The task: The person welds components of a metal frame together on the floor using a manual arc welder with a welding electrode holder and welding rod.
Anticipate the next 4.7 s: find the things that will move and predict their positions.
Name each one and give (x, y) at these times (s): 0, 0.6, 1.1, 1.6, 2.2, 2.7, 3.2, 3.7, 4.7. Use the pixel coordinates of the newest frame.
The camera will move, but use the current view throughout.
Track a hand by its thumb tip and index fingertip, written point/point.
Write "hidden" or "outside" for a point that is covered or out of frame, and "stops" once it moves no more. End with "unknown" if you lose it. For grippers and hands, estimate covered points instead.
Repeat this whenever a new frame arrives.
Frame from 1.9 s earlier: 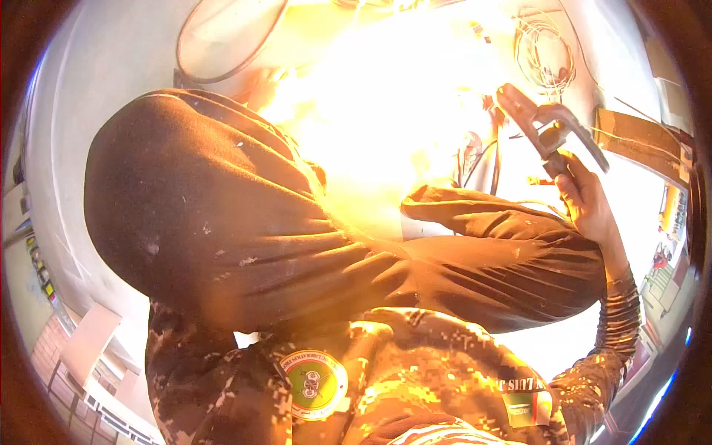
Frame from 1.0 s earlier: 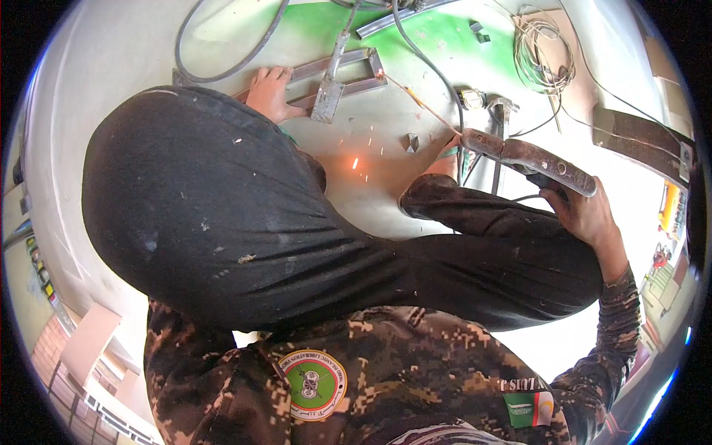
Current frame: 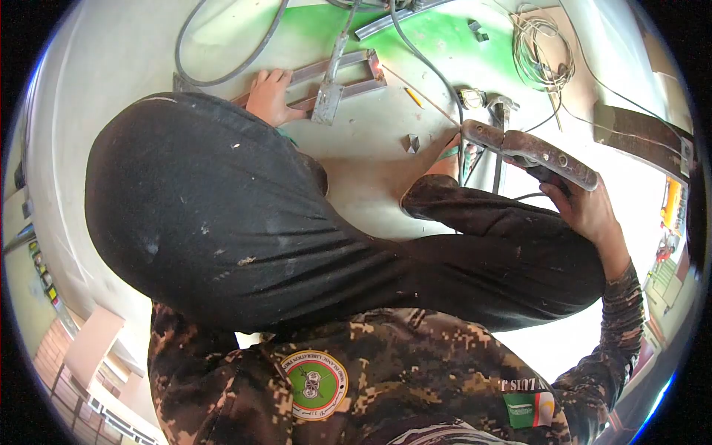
welding electrode holder with rod: (530, 155) (531, 145) (544, 138) (540, 144) (542, 140) (552, 121) (538, 140) (540, 140) (545, 127)
left hand: (299, 113)/(291, 71) (304, 105)/(295, 65) (304, 101)/(295, 62) (302, 99)/(297, 58) unknown
right hand: (549, 187)/(553, 170) (550, 177)/(551, 158) (559, 179)/(558, 152) (557, 182)/(560, 164) (557, 183)/(560, 161) (564, 173)/(564, 137) (557, 180)/(559, 158) (557, 174)/(559, 152) (564, 169)/(559, 139)

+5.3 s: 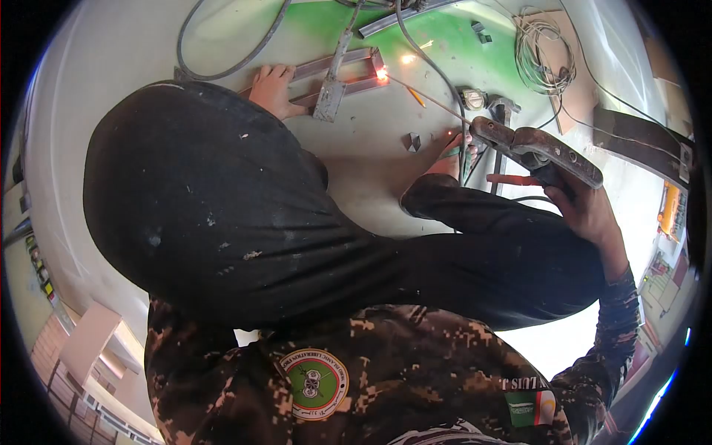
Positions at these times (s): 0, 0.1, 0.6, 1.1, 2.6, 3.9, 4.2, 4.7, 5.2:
welding electrode holder with rod: (536, 152) (536, 153) (536, 148) (540, 134) (571, 116) hidden (357, 24) (356, 29) hidden
left hand: (298, 109)/(293, 66) (298, 110)/(292, 67) (298, 109)/(291, 67) (298, 107)/(292, 65) (289, 101)/(280, 68) (214, 117)/(215, 120) (214, 119)/(215, 120) (217, 118)/(217, 118) (219, 115)/(219, 116)
right hand: (551, 192)/(552, 167) (551, 192)/(553, 168) (552, 189)/(553, 159) (554, 181)/(552, 159) (572, 169)/(570, 144) (266, 112)/(257, 121) (262, 111)/(258, 118) (277, 104)/(269, 111) (279, 104)/(273, 115)

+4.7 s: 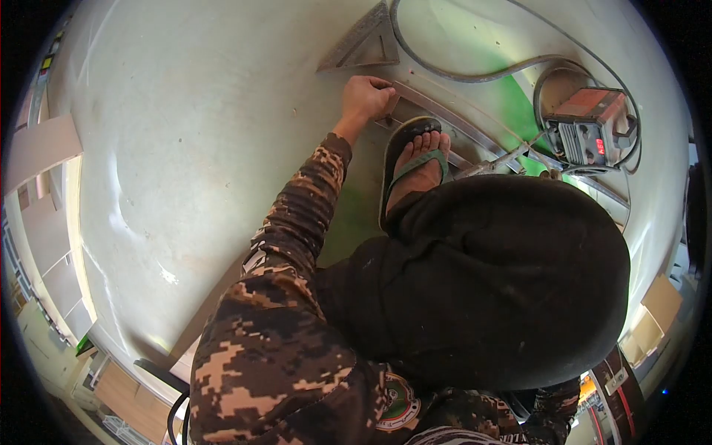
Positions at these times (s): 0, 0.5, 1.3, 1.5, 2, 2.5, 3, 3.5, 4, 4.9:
left hand: (392, 90)/(387, 87) (393, 89)/(388, 87) (371, 79)/(371, 80) (362, 59)/(370, 65) (357, 21)/(433, 32) (382, 26)/(459, 49) (422, 55)/(481, 90) (423, 54)/(484, 92) (355, 17)/(427, 31) (421, 57)/(479, 90)

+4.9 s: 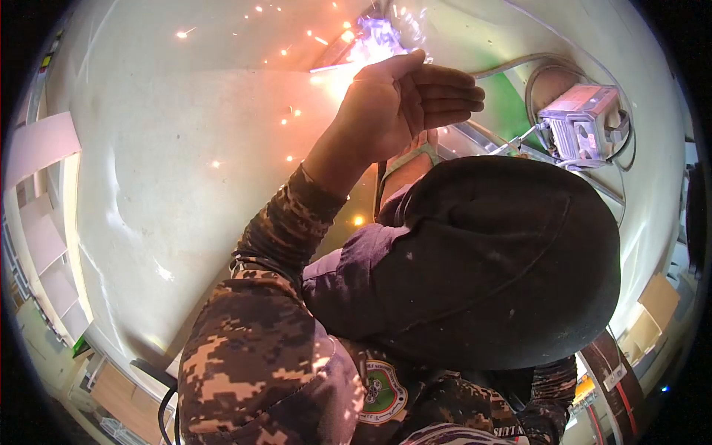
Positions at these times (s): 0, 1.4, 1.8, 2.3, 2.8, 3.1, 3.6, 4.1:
left hand: (413, 51)/(469, 82) (371, 25)/(432, 36) (408, 50)/(462, 75) (404, 48)/(460, 73) (356, 21)/(413, 27) (358, 22)/(416, 30) (402, 45)/(455, 67) (413, 53)/(464, 79)

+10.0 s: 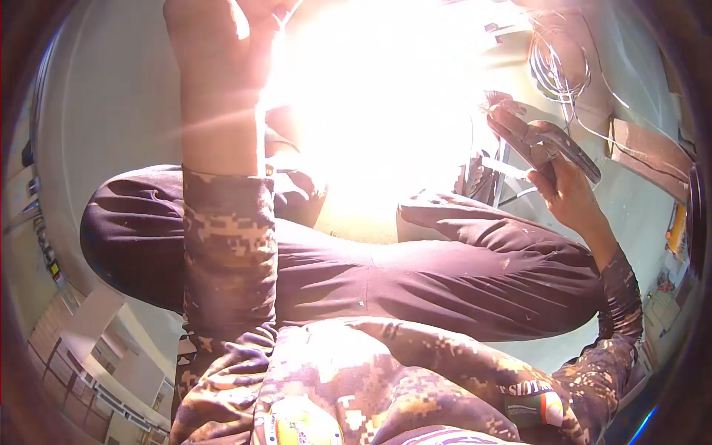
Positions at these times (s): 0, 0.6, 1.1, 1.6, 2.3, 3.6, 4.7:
right hand: (532, 176)/(546, 168) (535, 175)/(538, 170) (535, 172)/(541, 160) (533, 174)/(540, 157) (533, 176)/(542, 170) (535, 173)/(542, 158) (529, 163)/(538, 153)

